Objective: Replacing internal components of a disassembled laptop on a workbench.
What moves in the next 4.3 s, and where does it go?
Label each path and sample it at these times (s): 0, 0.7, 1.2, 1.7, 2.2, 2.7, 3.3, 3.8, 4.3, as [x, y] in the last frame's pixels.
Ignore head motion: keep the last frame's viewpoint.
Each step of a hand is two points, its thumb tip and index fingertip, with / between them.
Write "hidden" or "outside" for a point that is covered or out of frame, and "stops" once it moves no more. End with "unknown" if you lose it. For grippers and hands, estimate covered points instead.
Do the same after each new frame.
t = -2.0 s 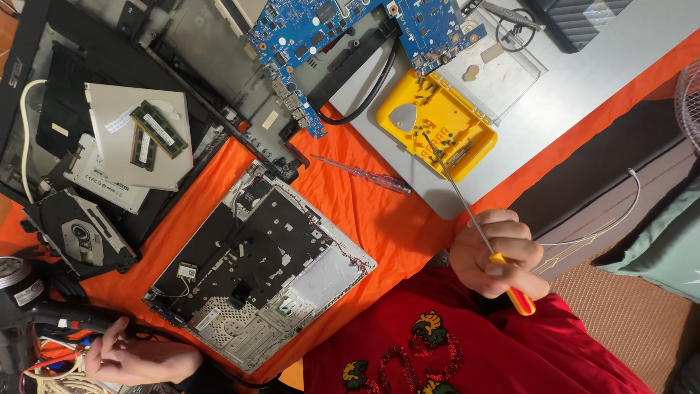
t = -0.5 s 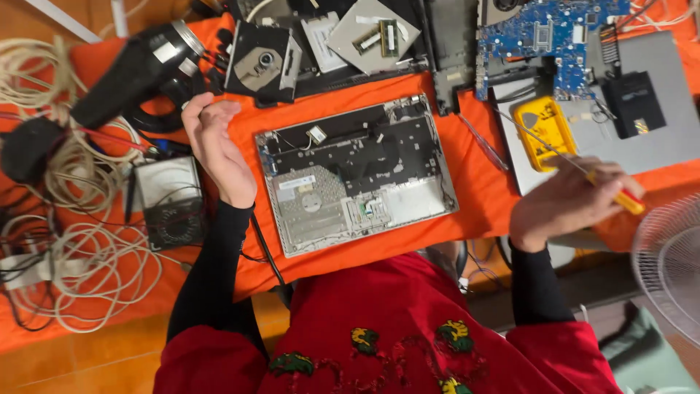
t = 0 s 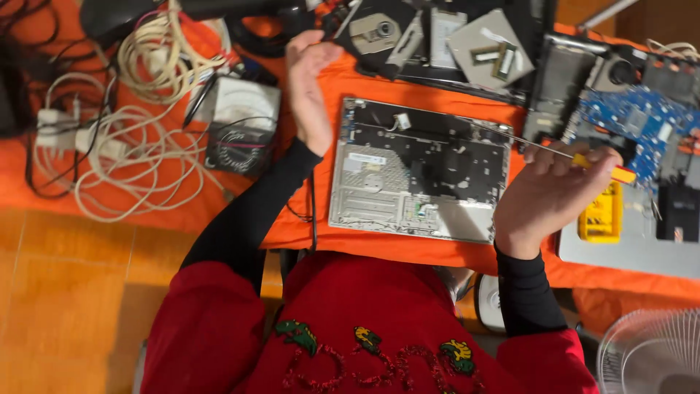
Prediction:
yellow and red handled screwdriver: [581, 161] [446, 112] [441, 110] [438, 114] [437, 115] [450, 124] [448, 128] [447, 129] [441, 136]
right hand: [615, 169]/[583, 165] [465, 104]/[455, 111] [458, 103]/[453, 105] [454, 108]/[449, 110] [452, 110]/[447, 113] [437, 121]/[435, 121] [435, 126]/[433, 123] [433, 126]/[431, 125] [424, 134]/[423, 131]

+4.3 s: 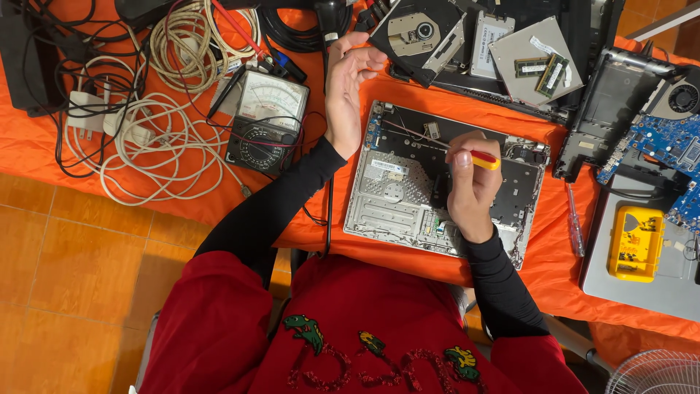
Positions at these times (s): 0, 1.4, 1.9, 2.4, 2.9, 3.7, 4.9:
yellow and red handled screwdriver: [480, 159] [492, 153] [490, 156] [489, 155] [496, 153] [498, 150] [512, 145]
left hand: [346, 59]/[365, 39] [349, 58]/[366, 39] [350, 59]/[367, 40] [350, 58]/[370, 40] [344, 58]/[364, 41] [344, 59]/[364, 42] [393, 79]/[396, 61]
right hand: [462, 154]/[461, 149] [476, 148]/[474, 143] [474, 151]/[471, 146] [471, 150]/[468, 145] [479, 148]/[475, 145] [483, 145]/[481, 142] [499, 140]/[493, 140]

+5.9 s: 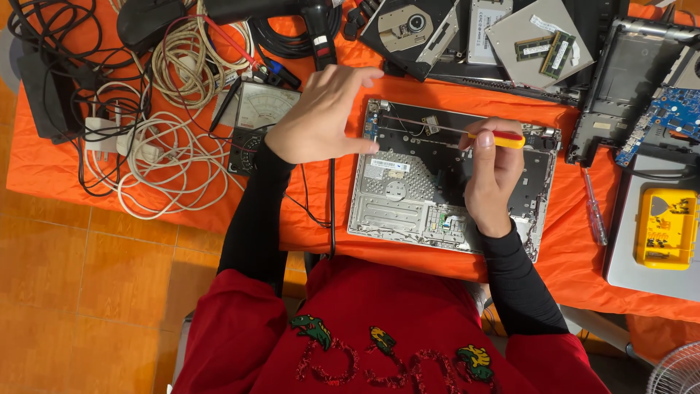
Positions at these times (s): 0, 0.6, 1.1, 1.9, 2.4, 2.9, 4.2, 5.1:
yellow and red handled screwdriver: [500, 138] [493, 140] [490, 142] [486, 145] [478, 136] [452, 100] [460, 89] [457, 87]
left hand: [375, 140]/[377, 69] [371, 154]/[377, 92] [370, 131]/[375, 87] [370, 130]/[374, 88] [373, 129]/[376, 83] [370, 132]/[374, 87] [361, 136]/[366, 94] [361, 136]/[367, 95]
right hand: [485, 134]/[481, 129] [477, 136]/[474, 130] [471, 139]/[469, 133] [466, 142]/[467, 137] [456, 133]/[456, 133] [427, 108]/[432, 102] [435, 96]/[437, 100] [433, 95]/[433, 93]

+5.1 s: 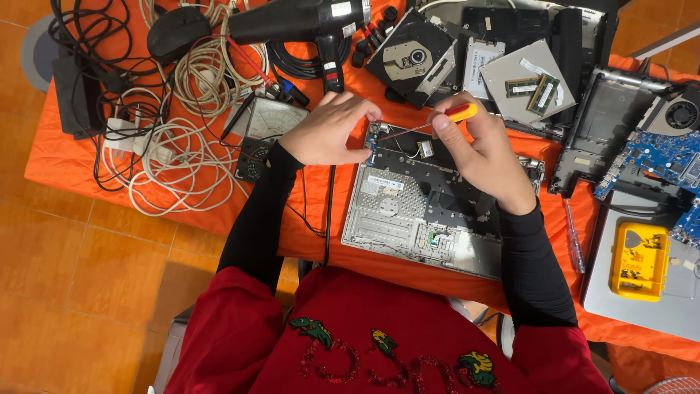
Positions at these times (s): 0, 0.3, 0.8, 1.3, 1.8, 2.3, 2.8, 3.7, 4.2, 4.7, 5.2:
yellow and red handled screwdriver: [456, 114] [457, 111] [465, 104] [474, 102] [454, 114] [455, 114] [457, 114] [472, 106] [465, 107] [477, 107] [455, 116]
right hand: [435, 120]/[436, 119] [436, 117]/[435, 119] [445, 110]/[444, 113] [453, 107]/[452, 106] [433, 117]/[435, 120] [434, 116]/[435, 118] [435, 119]/[437, 119] [450, 110]/[453, 114] [443, 112]/[446, 112] [454, 112]/[455, 114] [433, 121]/[437, 122]

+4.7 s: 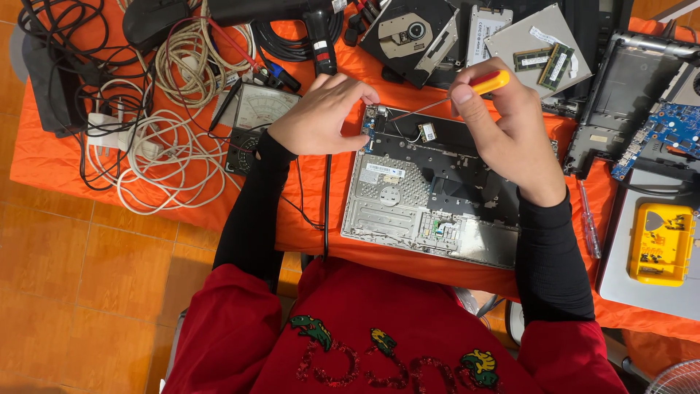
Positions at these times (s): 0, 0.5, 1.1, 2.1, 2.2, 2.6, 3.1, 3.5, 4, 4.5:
yellow and red handled screwdriver: [482, 84] [458, 96] [451, 100] [449, 99] [446, 103] [412, 87] [401, 94] [391, 101] [379, 110] [384, 99]
left hand: [366, 141]/[374, 102] [365, 142]/[370, 102] [366, 142]/[370, 102] [366, 140]/[370, 101] [366, 141]/[370, 101] [366, 137]/[374, 93] [364, 137]/[371, 92] [352, 139]/[361, 97] stops
right hand: [456, 91]/[457, 93] [433, 102]/[438, 103] [428, 106]/[433, 101] [425, 108]/[432, 98] [423, 112]/[428, 104] [384, 101]/[395, 51] [369, 113]/[348, 63] [381, 115]/[344, 68] [381, 112]/[355, 68] [393, 105]/[358, 59]

